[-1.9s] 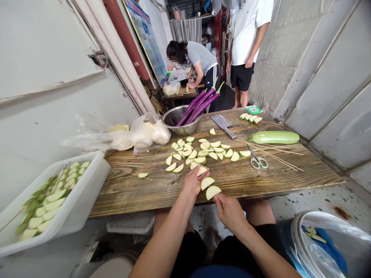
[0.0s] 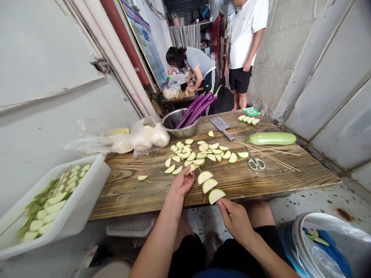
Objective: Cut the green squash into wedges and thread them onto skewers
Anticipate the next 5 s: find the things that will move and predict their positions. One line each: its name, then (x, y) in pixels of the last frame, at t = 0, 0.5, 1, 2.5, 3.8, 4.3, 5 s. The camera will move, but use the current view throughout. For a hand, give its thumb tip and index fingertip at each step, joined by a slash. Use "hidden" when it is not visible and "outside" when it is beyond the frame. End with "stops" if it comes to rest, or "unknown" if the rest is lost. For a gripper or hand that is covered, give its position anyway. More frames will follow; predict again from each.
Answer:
left hand: (190, 167)/(189, 165) (191, 166)/(191, 165) (191, 167)/(192, 166) (194, 166)/(193, 166) (196, 168)/(196, 167) stops
right hand: (220, 204)/(217, 209) (218, 208)/(215, 213) (218, 208)/(216, 214) (218, 207)/(216, 214) (216, 205)/(214, 211) (214, 203)/(212, 210) (212, 202)/(211, 209)

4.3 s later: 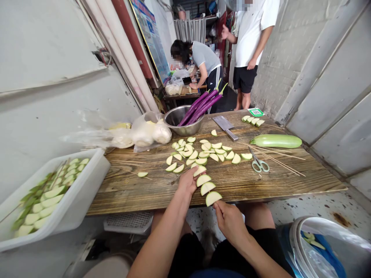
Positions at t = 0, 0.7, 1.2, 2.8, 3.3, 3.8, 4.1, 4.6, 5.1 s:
bamboo skewer: hidden hidden hidden hidden hidden hidden hidden (269, 152) (243, 180)
green squash wedge: (237, 159) (237, 159) (237, 159) (237, 159) (237, 159) (237, 159) (237, 159) (229, 161) (220, 164)

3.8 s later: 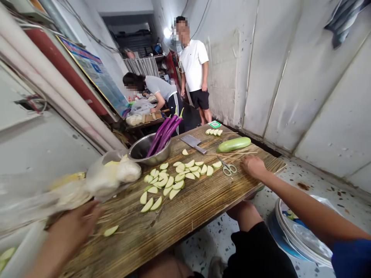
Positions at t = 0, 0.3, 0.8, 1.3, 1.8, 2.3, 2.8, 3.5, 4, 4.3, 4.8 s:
bamboo skewer: hidden hidden (231, 155) (218, 188) (201, 213) (219, 177) (214, 196) (208, 221) (211, 225) stops
green squash wedge: (210, 171) (210, 171) (203, 175) (195, 181) (177, 194) (179, 194) (180, 193) stops
right hand: (243, 162)/(245, 164) (243, 161)/(244, 164) (248, 160)/(247, 160) (233, 201)/(227, 201) (214, 227)/(211, 227) (217, 178)/(215, 173) unknown

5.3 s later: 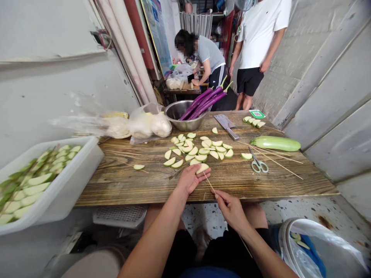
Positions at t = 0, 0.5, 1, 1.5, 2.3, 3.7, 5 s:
bamboo skewer: (225, 208) (224, 208) (222, 211) (220, 210) (217, 210) (213, 210) (210, 206)
right hand: (216, 196)/(210, 190) (216, 195)/(210, 191) (214, 194)/(207, 189) (212, 193)/(205, 187) (210, 192)/(203, 187) (208, 190)/(203, 191) (206, 183)/(203, 184)

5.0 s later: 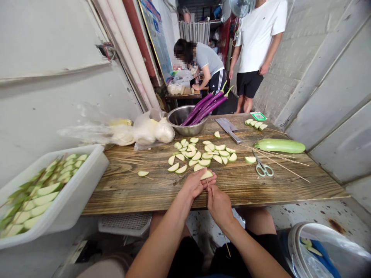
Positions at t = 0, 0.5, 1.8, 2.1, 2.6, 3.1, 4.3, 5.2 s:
bamboo skewer: (216, 212) (214, 202) (232, 188) (230, 199) (226, 206) stops
green squash wedge: (206, 175) (206, 174) (229, 176) (224, 188) (221, 195) stops
green squash wedge: (199, 167) (199, 167) (205, 161) (207, 167) (199, 165) (202, 167) stops
left hand: (207, 169)/(211, 172) (207, 168)/(210, 170) (206, 160)/(205, 158) (206, 163)/(205, 163) (198, 162)/(201, 164) (200, 166)/(200, 165) stops
right hand: (211, 188)/(208, 189) (211, 187)/(209, 190) (232, 184)/(226, 187) (229, 199)/(222, 200) (226, 206)/(219, 203) (223, 204)/(218, 205) stops

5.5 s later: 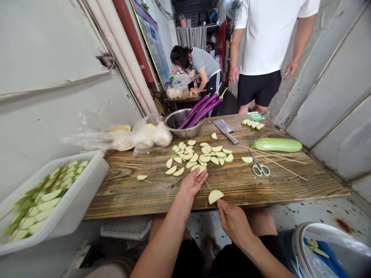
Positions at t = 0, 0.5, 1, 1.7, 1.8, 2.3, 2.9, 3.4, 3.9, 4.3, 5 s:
bamboo skewer: (221, 206) (222, 207) (224, 208) (224, 209) (224, 208) (224, 210) (223, 208) (222, 207) (221, 205) (219, 204) (216, 200)
green squash wedge: (216, 196) (216, 197) (217, 197) (218, 196) (218, 196) (217, 198) (216, 197) (216, 194) (214, 193) (214, 191) (211, 186)
right hand: (220, 205)/(214, 205) (220, 206)/(214, 206) (222, 207)/(217, 208) (223, 205)/(219, 209) (222, 205)/(218, 209) (223, 208)/(217, 210) (222, 206)/(217, 208) (220, 203)/(217, 206) (219, 202)/(216, 205) (218, 200)/(215, 203) (215, 195)/(213, 198)

